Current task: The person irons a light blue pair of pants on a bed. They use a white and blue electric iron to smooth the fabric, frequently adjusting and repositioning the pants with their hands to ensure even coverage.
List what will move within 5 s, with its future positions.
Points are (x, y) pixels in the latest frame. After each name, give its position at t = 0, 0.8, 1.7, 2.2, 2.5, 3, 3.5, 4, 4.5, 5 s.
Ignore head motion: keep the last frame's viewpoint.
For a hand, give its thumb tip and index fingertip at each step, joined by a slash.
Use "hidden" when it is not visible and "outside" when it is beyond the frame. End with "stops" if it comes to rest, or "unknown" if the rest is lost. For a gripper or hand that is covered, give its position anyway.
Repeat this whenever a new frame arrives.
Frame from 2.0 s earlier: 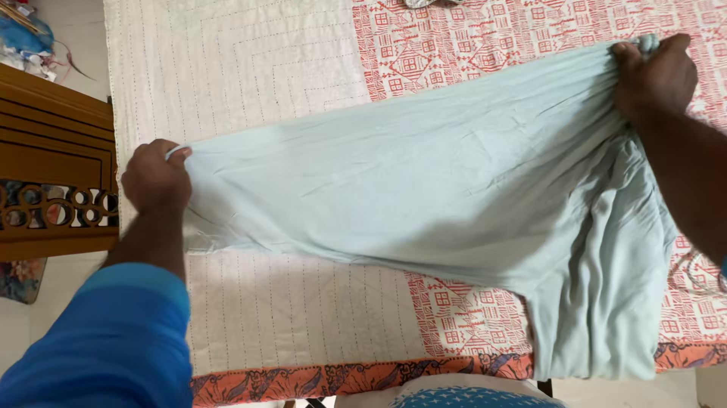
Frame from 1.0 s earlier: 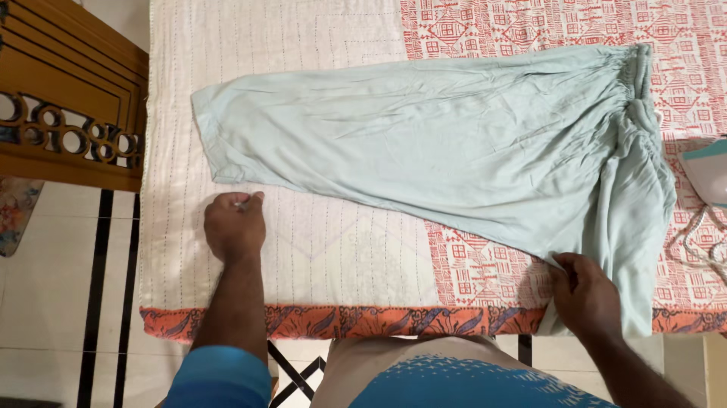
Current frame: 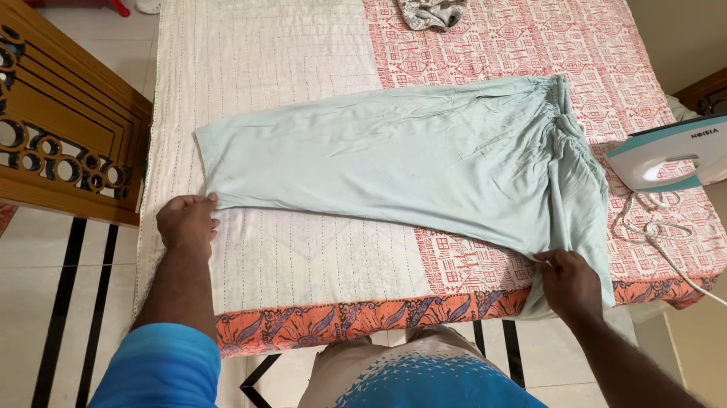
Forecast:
light blue pants: (432, 164) (432, 168) (453, 158) (418, 150) (404, 149) (405, 146) (426, 150) (431, 153) (506, 159) (506, 159)
white and blue electric iron: (672, 155) (672, 155) (672, 155) (672, 155) (672, 155) (672, 155) (672, 155) (672, 155) (672, 155) (726, 137)
left hand: (216, 197)/(208, 205) (206, 225)/(190, 216) (344, 210)/(299, 182) (265, 168)/(230, 144) (255, 171)/(211, 146) (226, 159)/(191, 139) (247, 136)/(209, 116) (395, 251)/(380, 212) (572, 290)/(569, 243) (598, 322)/(580, 279)
right hand: (541, 265)/(539, 259) (544, 269)/(539, 263) (502, 197)/(534, 172) (436, 104)/(449, 72) (428, 102)/(440, 66) (447, 109)/(460, 65) (488, 201)/(512, 169) (497, 230)/(516, 192) (706, 177)/(725, 157) (699, 149)/(687, 140)

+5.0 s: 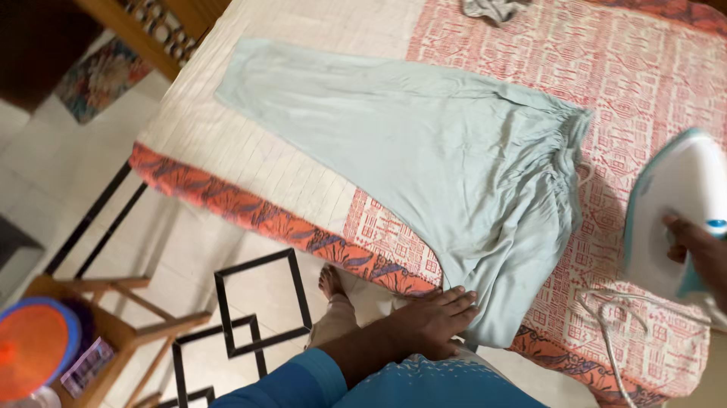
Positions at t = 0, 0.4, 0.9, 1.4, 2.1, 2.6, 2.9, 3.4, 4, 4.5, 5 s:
light blue pants: (432, 147) (432, 147) (432, 147) (432, 147) (432, 147) (432, 147) (432, 147) (432, 147) (283, 75) (275, 67) (275, 67)
white and blue electric iron: (676, 215) (471, 214) (452, 219) (401, 192) (370, 161) (334, 162) (302, 140) (301, 136) (279, 139) (249, 115) (248, 114)
left hand: (463, 352)/(475, 307) (467, 356)/(481, 308) (465, 346)/(479, 302) (470, 346)/(480, 300) (474, 327)/(485, 301) (404, 295)/(420, 266) (349, 233)/(365, 203) (305, 214)/(316, 203) (192, 96)/(185, 101) (168, 91)/(171, 98) (166, 96)/(173, 104)
right hand: (651, 224)/(654, 216) (451, 198)/(478, 204) (424, 212)/(456, 196) (372, 185)/(401, 169) (332, 155)/(363, 139) (292, 154)/(320, 135) (253, 128)/(284, 113) (244, 115)/(275, 98) (225, 123)/(258, 110) (194, 92)/(228, 83) (189, 94)/(223, 85)

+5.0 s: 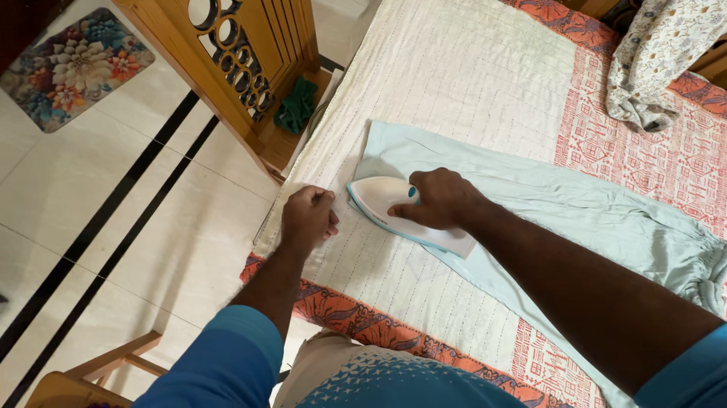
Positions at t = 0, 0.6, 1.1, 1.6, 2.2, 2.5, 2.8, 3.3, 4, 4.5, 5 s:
white and blue electric iron: (409, 215) (390, 212) (391, 203) (412, 216) (404, 194) (401, 190) (402, 172) (403, 188) (413, 228) (382, 173) (386, 211)
left hand: (332, 194)/(334, 202) (331, 195)/(332, 209) (337, 208)/(339, 209) (354, 244)/(358, 207) (348, 247)/(354, 210) (347, 246)/(354, 208) (346, 245)/(353, 208) (345, 246)/(354, 210) (343, 248)/(347, 214) stops
right hand: (393, 215)/(417, 199) (370, 214)/(397, 194) (372, 188)/(404, 183) (396, 195)/(424, 205) (381, 172)/(417, 181) (378, 165)/(412, 178) (385, 139)/(406, 170) (385, 156)/(402, 184) (395, 208)/(425, 224) (358, 148)/(389, 169) (365, 194)/(402, 195)

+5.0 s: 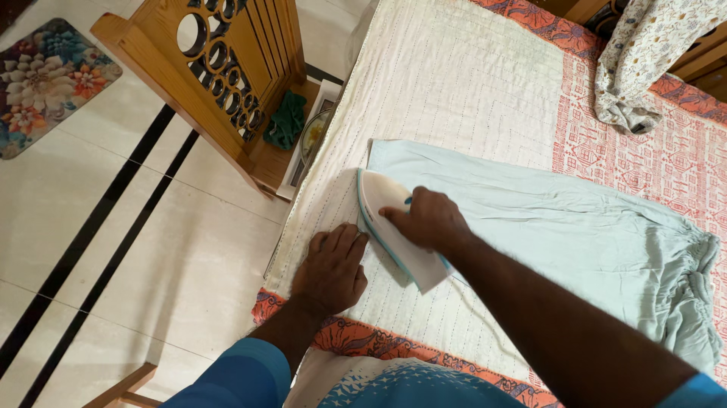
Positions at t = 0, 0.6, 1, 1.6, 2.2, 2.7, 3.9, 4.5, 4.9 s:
white and blue electric iron: (402, 228) (444, 193) (444, 236) (446, 245) (506, 272) (604, 313) (709, 382) (626, 314) (524, 228)
left hand: (360, 269)/(363, 235) (376, 242)/(378, 214) (396, 197)/(403, 156) (395, 198)/(396, 149) (461, 228)/(464, 186) (461, 230)/(463, 188) (463, 229)/(468, 189) (460, 236)/(451, 181) (428, 221)/(414, 164)
right hand: (381, 213)/(415, 210) (440, 164)/(452, 194) (437, 211)/(450, 230) (439, 223)/(455, 238) (509, 247)/(510, 273) (612, 288)/(609, 317) (717, 358)/(718, 387) (620, 310)/(637, 297) (510, 226)/(529, 214)

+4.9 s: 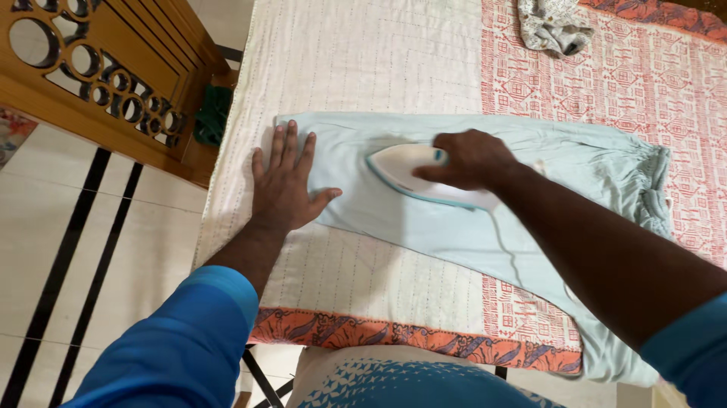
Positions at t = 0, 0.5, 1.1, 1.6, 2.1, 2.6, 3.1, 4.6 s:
white and blue electric iron: (434, 176) (425, 165) (411, 152) (370, 141) (348, 144) (375, 144) (453, 126) (494, 244)
left hand: (337, 192)/(308, 137) (308, 197)/(279, 143) (310, 205)/(269, 144) (313, 209)/(271, 139) (311, 215)/(267, 134) (310, 216)/(267, 134) (317, 210)/(272, 135) (433, 137)/(426, 120)
right hand: (416, 177)/(439, 160) (407, 165)/(428, 141) (392, 148)/(412, 128) (351, 142)/(373, 120) (328, 143)/(348, 115) (353, 144)/(373, 122) (430, 107)/(460, 107) (523, 225)/(506, 240)

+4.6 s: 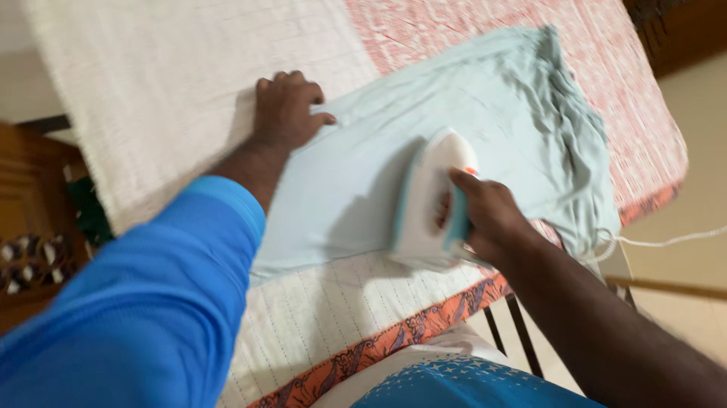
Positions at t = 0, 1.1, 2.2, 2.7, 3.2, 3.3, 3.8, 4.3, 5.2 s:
light blue pants: (420, 153) (422, 138) (436, 141) (436, 141) (436, 141) (436, 141) (465, 124) (451, 132) (451, 132)
white and blue electric iron: (437, 202) (315, 147) (251, 148) (368, 187) (374, 144) (363, 142) (378, 119) (362, 109) (342, 113)
left hand: (334, 117)/(318, 102) (320, 92)/(308, 91) (129, 151)/(137, 143) (316, 162)/(316, 127) (327, 92)/(324, 86) (360, 63)/(349, 53) (390, 69)/(379, 62) (380, 30)/(373, 40) (244, 78)/(248, 73)
right hand: (455, 174)/(446, 193) (349, 99)/(334, 110) (248, 85)/(241, 96) (401, 142)/(379, 150) (414, 98)/(391, 106) (405, 97)/(381, 106) (414, 73)/(393, 81) (399, 62)/(378, 70) (373, 65)/(359, 72)

